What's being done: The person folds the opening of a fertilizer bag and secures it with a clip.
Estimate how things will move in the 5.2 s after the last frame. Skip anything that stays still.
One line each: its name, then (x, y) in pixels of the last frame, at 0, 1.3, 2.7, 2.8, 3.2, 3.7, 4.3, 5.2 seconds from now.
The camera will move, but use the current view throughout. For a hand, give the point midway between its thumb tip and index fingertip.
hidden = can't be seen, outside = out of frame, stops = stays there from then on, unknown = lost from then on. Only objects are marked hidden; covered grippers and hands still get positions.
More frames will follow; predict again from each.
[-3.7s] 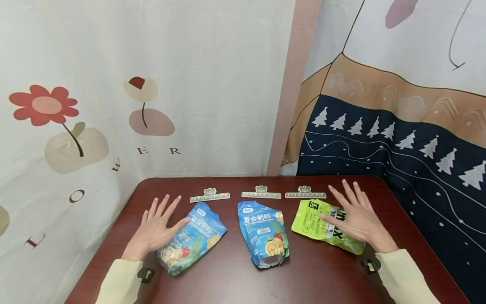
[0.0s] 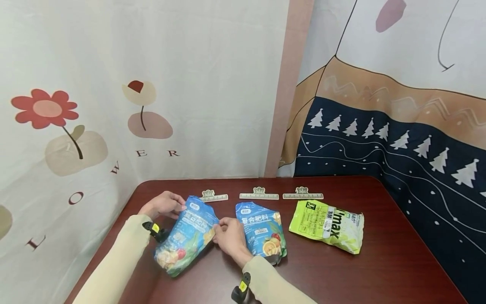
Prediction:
blue fertilizer bag: (187, 236) (195, 227) (199, 224) (200, 223) (200, 225) (200, 227) (203, 229) (203, 231)
left hand: (177, 210) (163, 204) (160, 207) (159, 209) (163, 210) (167, 213) (170, 217) (184, 216)
right hand: (207, 229) (208, 210) (207, 212) (206, 210) (204, 213) (204, 215) (208, 216) (200, 217)

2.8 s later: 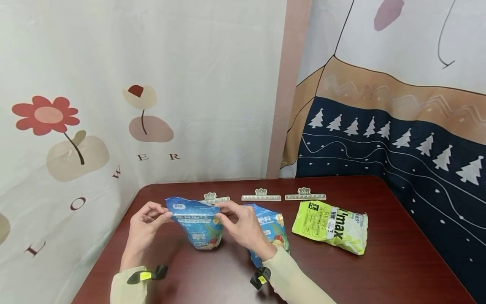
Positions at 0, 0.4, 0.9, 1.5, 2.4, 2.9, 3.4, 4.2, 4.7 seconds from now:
blue fertilizer bag: (202, 226) (202, 228) (202, 230) (205, 232) stops
left hand: (161, 213) (165, 214) (169, 217) (172, 220) (186, 220) (192, 220) (192, 221) (186, 221) (183, 222)
right hand: (208, 213) (206, 216) (206, 218) (210, 219) (202, 219) (194, 220) (195, 221) (201, 222) (204, 221)

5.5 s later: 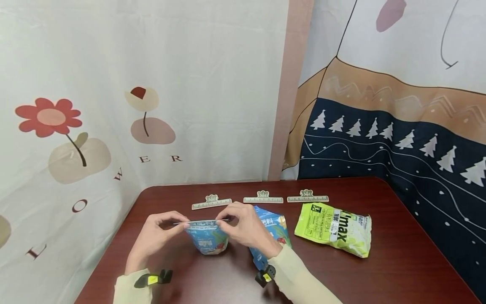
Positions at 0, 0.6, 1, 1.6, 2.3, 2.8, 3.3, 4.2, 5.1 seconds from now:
left hand: (181, 224) (177, 224) (174, 225) (171, 227) (172, 218) (183, 205) (191, 200) (205, 198) (204, 199)

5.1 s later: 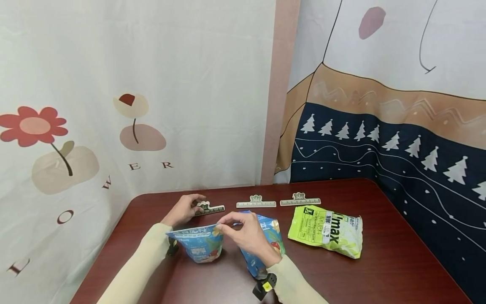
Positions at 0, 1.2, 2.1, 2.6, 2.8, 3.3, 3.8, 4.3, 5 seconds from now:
white bag clip: (205, 209) (194, 210) (182, 205) (183, 208) (184, 210) (187, 216) (193, 223) (193, 224) (196, 226)
left hand: (196, 205) (182, 206) (167, 202) (167, 205) (166, 208) (169, 215) (173, 223) (175, 225) (177, 226)

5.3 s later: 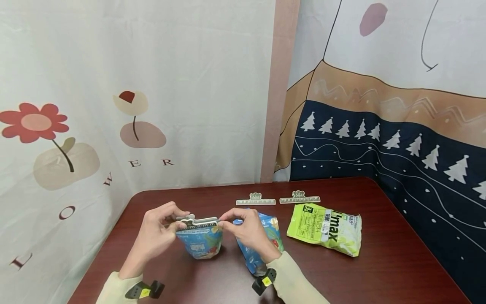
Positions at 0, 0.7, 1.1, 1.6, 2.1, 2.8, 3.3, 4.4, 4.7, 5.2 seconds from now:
blue fertilizer bag: (200, 241) (200, 242) (200, 242) (199, 242) (200, 241) (199, 243) (194, 245) (193, 250) stops
left hand: (178, 224) (182, 225) (183, 225) (178, 225) (166, 231) (165, 225) (166, 219) (171, 228) (173, 230) (173, 232)

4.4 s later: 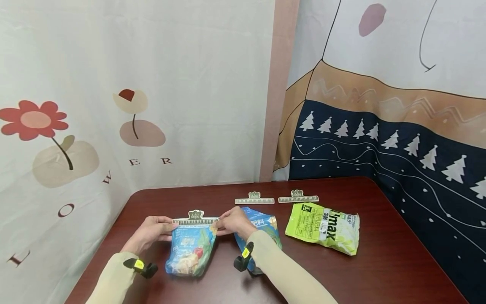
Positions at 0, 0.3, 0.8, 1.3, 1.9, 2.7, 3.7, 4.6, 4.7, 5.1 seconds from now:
blue fertilizer bag: (264, 231) (264, 231) (264, 231) (264, 231) (264, 231) (264, 231) (258, 241) (260, 240) (260, 238) (260, 234)
left hand: (170, 226) (171, 228) (172, 230) (170, 231) (185, 209) (220, 213) (228, 229) (229, 223) (229, 221) (229, 215)
right hand: (207, 226) (209, 229) (211, 231) (211, 232) (222, 216) (262, 209) (266, 220) (267, 215) (267, 213) (270, 209)

